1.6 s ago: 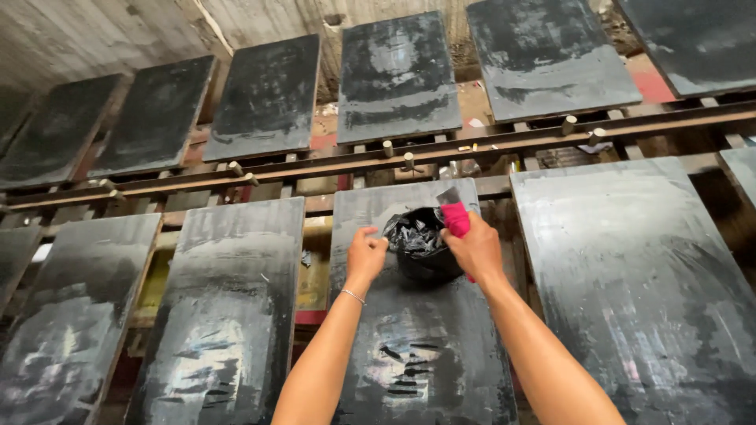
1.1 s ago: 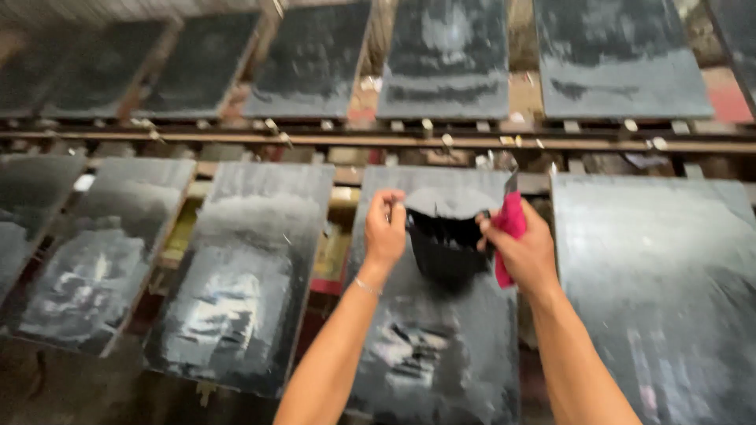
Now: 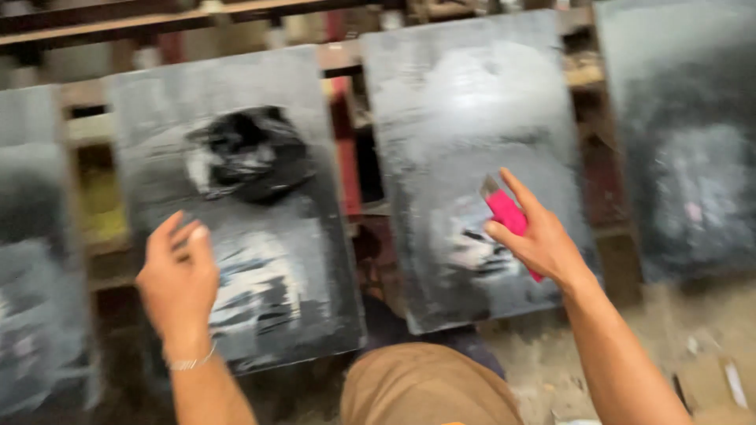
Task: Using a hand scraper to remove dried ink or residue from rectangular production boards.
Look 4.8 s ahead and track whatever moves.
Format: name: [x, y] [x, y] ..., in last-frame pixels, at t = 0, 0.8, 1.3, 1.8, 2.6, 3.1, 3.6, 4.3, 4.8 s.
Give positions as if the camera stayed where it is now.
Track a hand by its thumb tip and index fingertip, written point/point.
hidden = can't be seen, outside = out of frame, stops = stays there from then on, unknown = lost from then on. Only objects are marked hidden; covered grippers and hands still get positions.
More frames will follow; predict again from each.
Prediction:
pink-handled scraper: [507, 216] [625, 296] [562, 290] [491, 310] [433, 342] [416, 238] [421, 228] [447, 301] [442, 274]
left hand: [200, 232]/[183, 216] [616, 300]/[630, 303] [548, 300]/[564, 302] [480, 319]/[493, 324] [423, 334]/[430, 345] [405, 214]/[411, 226] [422, 227]/[429, 242] [436, 296]/[441, 306] [427, 279]/[435, 286]
right hand: [491, 223]/[503, 178] [630, 314]/[620, 291] [589, 309]/[549, 290] [517, 336]/[479, 309] [422, 353]/[429, 328] [406, 227]/[413, 217] [422, 239]/[423, 215] [437, 318]/[442, 293] [436, 295]/[434, 264]

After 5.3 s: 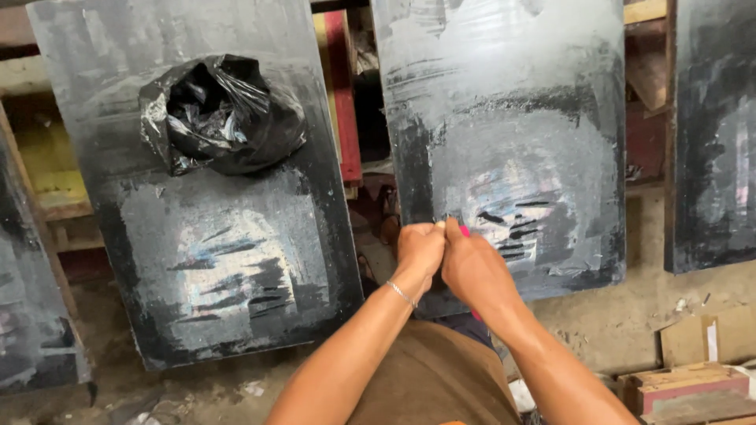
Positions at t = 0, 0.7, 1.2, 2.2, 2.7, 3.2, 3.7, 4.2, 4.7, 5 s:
pink-handled scraper: [463, 234] [443, 110] [494, 295] [487, 218] [468, 140] [518, 303] [510, 334] [507, 299] [508, 255] [494, 161]
left hand: [440, 227]/[447, 235] [420, 83]/[427, 93] [485, 266]/[469, 285] [462, 208]/[470, 213] [446, 98]/[455, 106] [454, 159]/[464, 188] [490, 316]/[506, 332] [483, 285]/[493, 294] [483, 238]/[487, 247] [475, 156]/[472, 167]
right hand: [450, 248]/[451, 226] [452, 121]/[440, 94] [501, 312]/[501, 273] [478, 242]/[476, 208] [476, 160]/[474, 125] [523, 318]/[525, 278] [497, 350]/[500, 312] [501, 323]/[497, 281] [496, 267]/[494, 232] [484, 179]/[482, 146]

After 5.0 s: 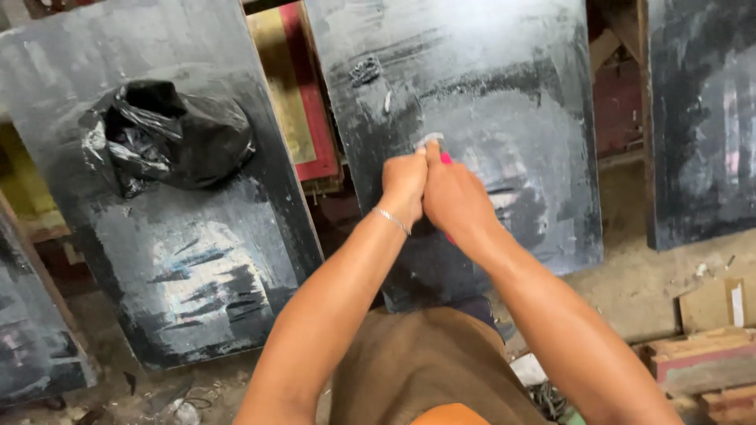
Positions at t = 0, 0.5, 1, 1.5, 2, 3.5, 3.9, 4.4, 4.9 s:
pink-handled scraper: [444, 162] [448, 205] [495, 333] [498, 332] [498, 295] [495, 213] [542, 314] [528, 303] [519, 230]
left hand: [429, 156]/[431, 166] [401, 105]/[420, 113] [477, 269]/[475, 281] [485, 318]/[499, 330] [491, 285]/[499, 292] [419, 94]/[442, 102] [480, 247]/[486, 236] [504, 292]/[516, 299] [493, 228]/[499, 227]
right hand: [433, 181]/[433, 147] [437, 222]/[455, 167] [508, 333]/[508, 294] [499, 365]/[495, 318] [492, 326]/[489, 287] [491, 224]/[487, 180] [548, 332]/[541, 279] [527, 330]/[521, 290] [515, 251]/[508, 220]

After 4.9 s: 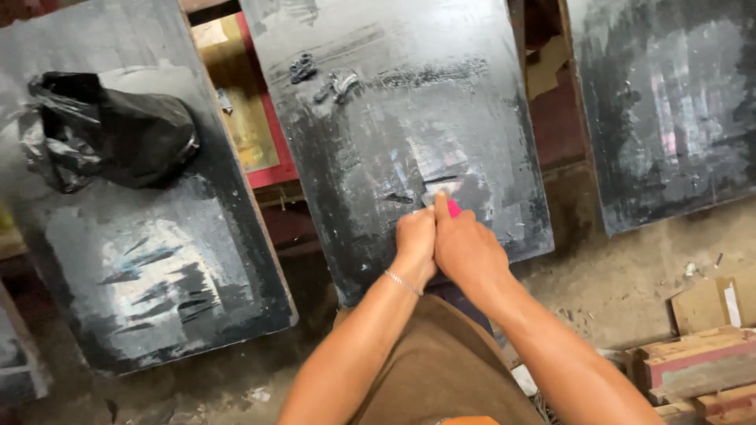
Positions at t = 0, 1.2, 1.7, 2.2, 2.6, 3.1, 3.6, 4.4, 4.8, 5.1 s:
pink-handled scraper: [451, 209] [501, 279] [493, 273] [458, 163] [407, 108] [485, 234] [524, 284] [496, 178] [434, 68] [423, 104]
left hand: [438, 213]/[445, 213] [417, 193]/[412, 198] [474, 271]/[487, 278] [446, 171]/[454, 171] [408, 100]/[417, 107] [345, 104]/[378, 114] [509, 280]/[516, 298] [478, 187]/[489, 189] [426, 89]/[438, 93] [375, 67]/[394, 72]
right hand: [446, 229]/[443, 200] [499, 289]/[497, 249] [490, 299]/[483, 268] [456, 184]/[450, 164] [410, 117]/[404, 90] [483, 247]/[481, 203] [518, 303]/[517, 272] [498, 210]/[488, 196] [438, 94]/[428, 81] [425, 121]/[418, 74]

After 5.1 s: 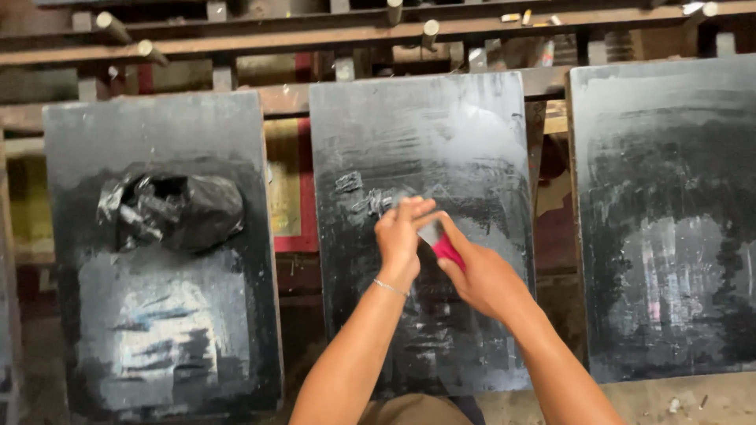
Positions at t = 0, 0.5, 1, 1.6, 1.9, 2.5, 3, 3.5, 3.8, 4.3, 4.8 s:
pink-handled scraper: [445, 249] [529, 392] [541, 404] [518, 279] [475, 225] [519, 355] [550, 423] [525, 262] [487, 236] [484, 304] [505, 419]
left hand: [409, 198]/[424, 203] [430, 272]/[453, 300] [511, 379]/[518, 391] [498, 273]/[505, 278] [467, 212]/[475, 220] [387, 215]/[415, 213] [537, 424]/outside [519, 255]/[527, 259] [486, 208]/[486, 208] [409, 231]/[401, 252] [400, 234]/[381, 236]
right hand: [445, 266]/[445, 222] [528, 406]/[531, 359] outside/[531, 396] [512, 305]/[513, 299] [475, 240]/[470, 215] [515, 369]/[513, 321] outside/[544, 405] [527, 287]/[522, 279] [487, 251]/[483, 214] [483, 320]/[479, 275] outside/[502, 383]

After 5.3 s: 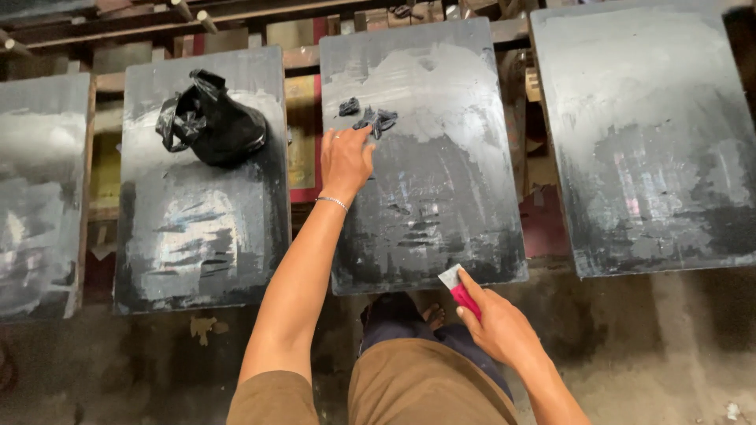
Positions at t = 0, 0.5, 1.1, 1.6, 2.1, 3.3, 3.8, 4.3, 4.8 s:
pink-handled scraper: [463, 296] [410, 294] [375, 169] [408, 121] [377, 113] [416, 241] [385, 228] [399, 247] [479, 278]
clump of dried ink scrapings: [370, 119] [370, 119] [370, 119] [370, 119] [369, 120] [319, 139] hidden hidden hidden
left hand: [369, 146]/[368, 130] [397, 295]/[404, 312] [375, 182]/[383, 187] [343, 104]/[331, 69] [371, 108]/[363, 92] [301, 115]/[318, 131] [199, 100]/[210, 89] [199, 99]/[194, 91] [160, 109]/[177, 95]
right hand: [461, 310]/[460, 271] [414, 321]/[407, 284] [363, 179]/[378, 167] [407, 131]/[414, 110] [379, 123]/[380, 104] [411, 249]/[424, 224] [378, 237]/[393, 212] [390, 252]/[409, 228] [469, 279]/[493, 258]

